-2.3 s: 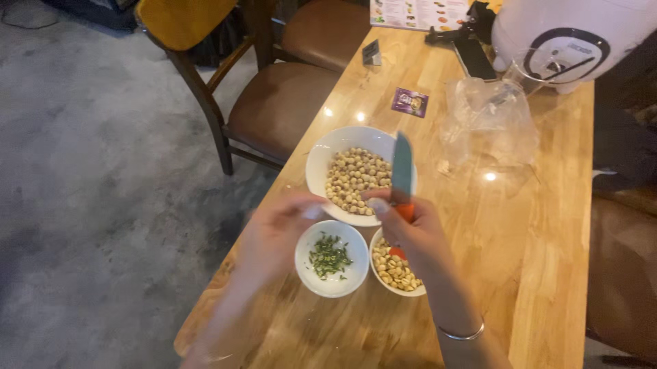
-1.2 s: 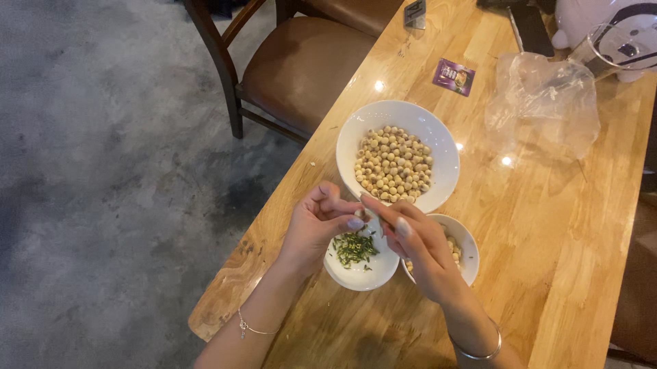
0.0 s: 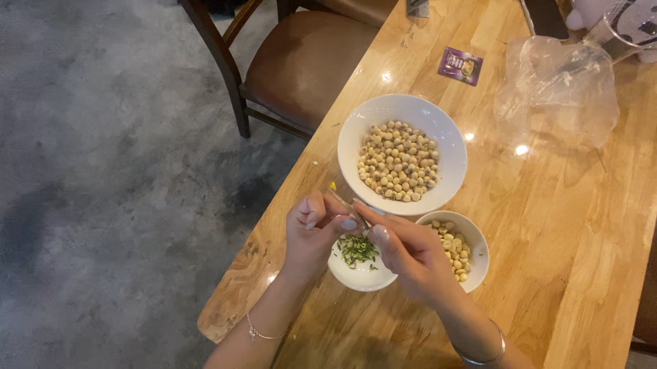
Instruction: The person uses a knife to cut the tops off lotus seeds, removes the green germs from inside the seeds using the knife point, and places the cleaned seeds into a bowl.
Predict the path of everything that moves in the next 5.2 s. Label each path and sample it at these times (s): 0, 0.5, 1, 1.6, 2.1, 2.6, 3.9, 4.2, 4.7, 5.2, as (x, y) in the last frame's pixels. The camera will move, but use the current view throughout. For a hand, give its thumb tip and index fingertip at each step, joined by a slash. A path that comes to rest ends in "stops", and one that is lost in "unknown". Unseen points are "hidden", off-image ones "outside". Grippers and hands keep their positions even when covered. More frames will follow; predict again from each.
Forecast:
paring knife with orange handle: (361, 218) (357, 215) (403, 193) (365, 218) (363, 222) (358, 225) (352, 223) (340, 226) (337, 226) (353, 234)
pale lotus seed: (353, 216) (354, 218) (351, 202) (349, 207) (353, 208) (348, 212) (343, 213) (332, 215) (327, 216) (340, 224)
left hand: (350, 220)/(319, 224) (354, 218)/(327, 219) (348, 208)/(351, 184) (350, 216)/(347, 203) (351, 215)/(352, 198) (344, 218)/(346, 204) (342, 220)/(341, 210) (330, 222)/(337, 220) (321, 221)/(341, 211) (349, 232)/(345, 218)
right hand: (379, 232)/(362, 210) (377, 229)/(362, 205) (415, 203)/(396, 205) (384, 225)/(363, 200) (380, 232)/(360, 201) (373, 236)/(353, 204) (363, 236)/(347, 207) (354, 245)/(341, 213) (348, 243)/(336, 211) (365, 249)/(351, 216)

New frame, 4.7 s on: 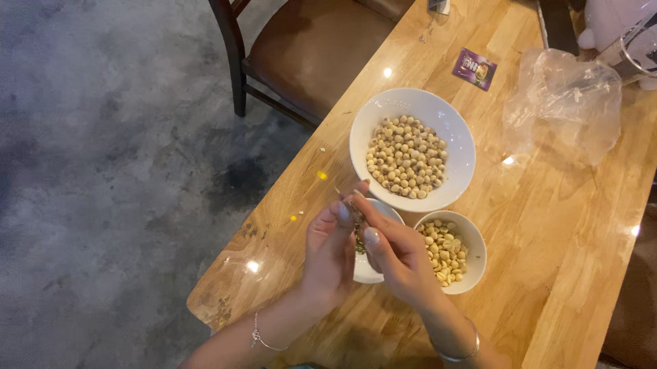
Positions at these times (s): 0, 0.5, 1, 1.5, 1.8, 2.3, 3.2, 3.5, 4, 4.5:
paring knife with orange handle: (356, 215) (373, 225) (415, 233) (452, 262) (445, 261) (432, 258) (422, 252) (418, 251) (421, 257) (505, 247)
pale lotus seed: (349, 204) (364, 214) (407, 223) (426, 239) (416, 228) (402, 222) (392, 231) (392, 235) (390, 235) hidden
left hand: (343, 209)/(363, 200) (373, 222)/(368, 208) (408, 233)/(402, 228) (419, 238)/(430, 234) (410, 229)/(419, 228) (398, 225)/(404, 218) (389, 239)/(398, 225) (388, 243)/(397, 228) (392, 239)/(396, 228) (419, 253)/(443, 235)
right hand: (368, 233)/(355, 199) (386, 241)/(371, 206) (431, 251)/(414, 216) (475, 262)/(439, 259) (494, 256)/(472, 245) (449, 268)/(434, 244) (443, 267)/(427, 252) (441, 265)/(425, 250) (434, 271)/(425, 248) (504, 257)/(504, 231)

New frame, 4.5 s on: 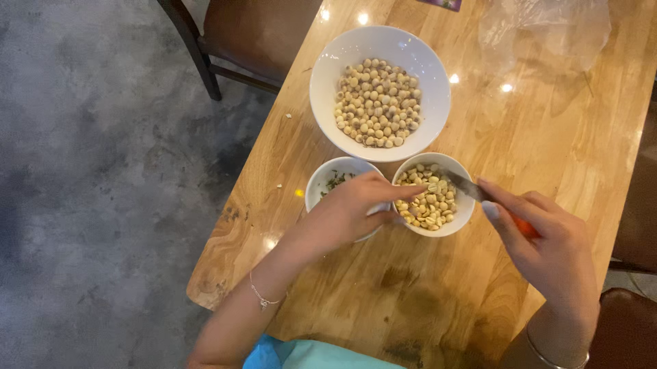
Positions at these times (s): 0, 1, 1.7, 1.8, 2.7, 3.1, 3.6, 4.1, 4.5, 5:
paring knife with orange handle: (485, 196) (499, 200) (524, 154) (524, 138) (462, 101) (459, 125) (420, 137) (426, 136) (440, 126) (436, 119)
pale lotus seed: hidden hidden hidden hidden (404, 91) (418, 110) (413, 116) (418, 122) (428, 104) (388, 67)
left hand: (395, 217)/(416, 194) (367, 189)/(364, 184) (374, 108)/(384, 94) (366, 112)/(381, 99) (401, 103)/(413, 83) (413, 117)/(428, 93) (406, 120)/(415, 106) (409, 125)/(413, 114) (414, 112)/(428, 90) (372, 77)/(385, 57)
right hand: (485, 207)/(482, 180) (496, 206)/(497, 180) (537, 173)/(523, 145) (544, 158)/(523, 130) (473, 133)/(462, 103) (461, 155)/(459, 104) (429, 165)/(430, 114) (434, 161)/(434, 123) (444, 148)/(439, 109) (445, 134)/(450, 87)

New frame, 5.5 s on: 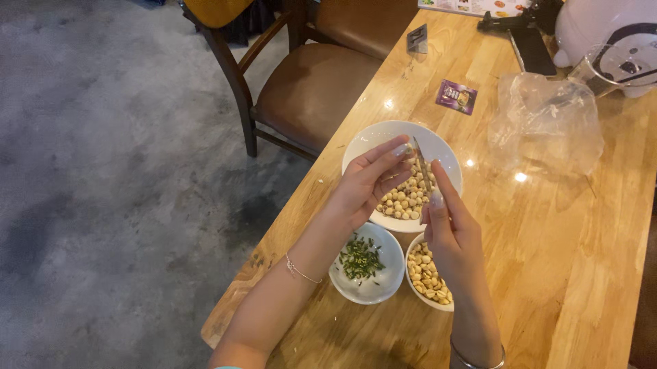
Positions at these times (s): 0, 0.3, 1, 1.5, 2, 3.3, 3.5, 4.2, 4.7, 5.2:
pale lotus seed: (409, 147) (409, 150) (416, 156) (410, 150) (384, 132) (404, 153) (407, 152) (422, 164) stops
left hand: (393, 153)/(404, 140) (395, 155)/(406, 143) (400, 158)/(413, 147) (397, 155)/(408, 144) (372, 137)/(383, 125) (395, 157)/(405, 144) (396, 157)/(410, 146) (409, 169)/(423, 156) stops
right hand: (436, 200)/(429, 178) (431, 199)/(427, 172) (428, 200)/(428, 169) (434, 199)/(431, 168) (428, 204)/(431, 168) (431, 206)/(446, 164) (433, 204)/(448, 164) (426, 207)/(431, 168) stops

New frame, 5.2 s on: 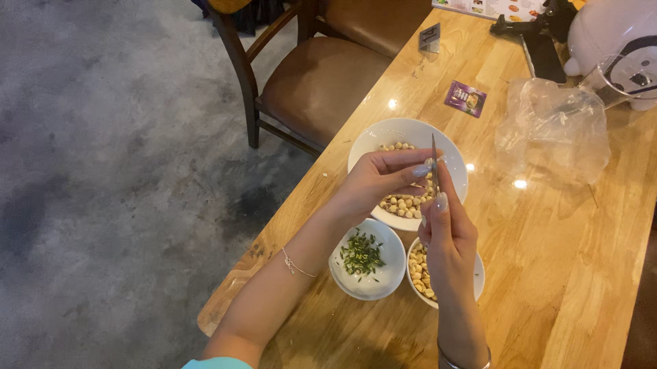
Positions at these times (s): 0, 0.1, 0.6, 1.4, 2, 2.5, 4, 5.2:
paring knife with orange handle: (435, 191) (435, 191) (437, 207) (441, 210) (447, 217) (449, 218) (436, 216) (440, 221)
pale lotus seed: (430, 163) (428, 163) (423, 167) (430, 166) (425, 158) (423, 159) (432, 175) (437, 183)
left hand: (420, 169)/(436, 153) (420, 168)/(434, 153) (414, 170)/(427, 161) (421, 169)/(431, 153) (417, 165)/(427, 147) (414, 164)/(427, 150) (426, 178)/(439, 164) (425, 187)/(437, 169)
right hand: (440, 202)/(442, 168) (441, 200)/(439, 168) (451, 201)/(432, 168) (455, 205)/(427, 173) (469, 212)/(437, 194) (475, 212)/(442, 172) (459, 210)/(427, 183) (460, 215)/(440, 178)

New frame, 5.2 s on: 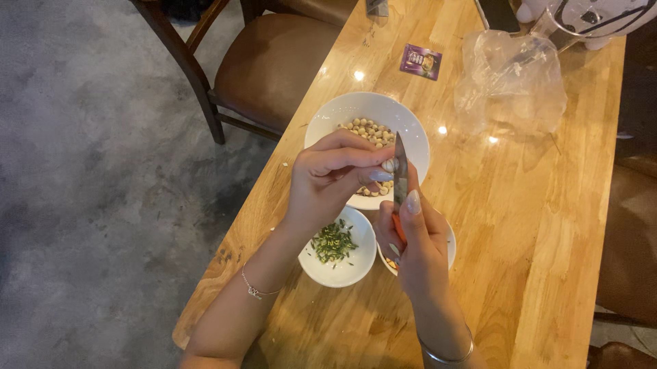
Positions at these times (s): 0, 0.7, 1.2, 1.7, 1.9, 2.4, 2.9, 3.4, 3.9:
paring knife with orange handle: (399, 203) (400, 209) (402, 215) (401, 204) (404, 201) (419, 200) (447, 205) (436, 224) (408, 184)
pale lotus seed: (389, 164) (392, 185) (393, 189) (393, 178) (396, 177) (398, 162) (390, 149) (365, 119) (365, 131)
left hand: (379, 170)/(387, 150) (387, 193)/(390, 177) (388, 201)/(388, 184) (387, 189)/(387, 169) (388, 187)/(390, 166) (386, 165)/(402, 152) (375, 149)/(400, 146) (350, 123)/(370, 114) (353, 136)/(372, 122)
right hand: (415, 195)/(397, 157) (409, 225)/(403, 170) (413, 229)/(397, 173) (416, 207)/(395, 165) (421, 205)/(398, 162) (441, 197)/(404, 203) (472, 198)/(435, 187) (455, 234)/(434, 216) (418, 203)/(407, 172)

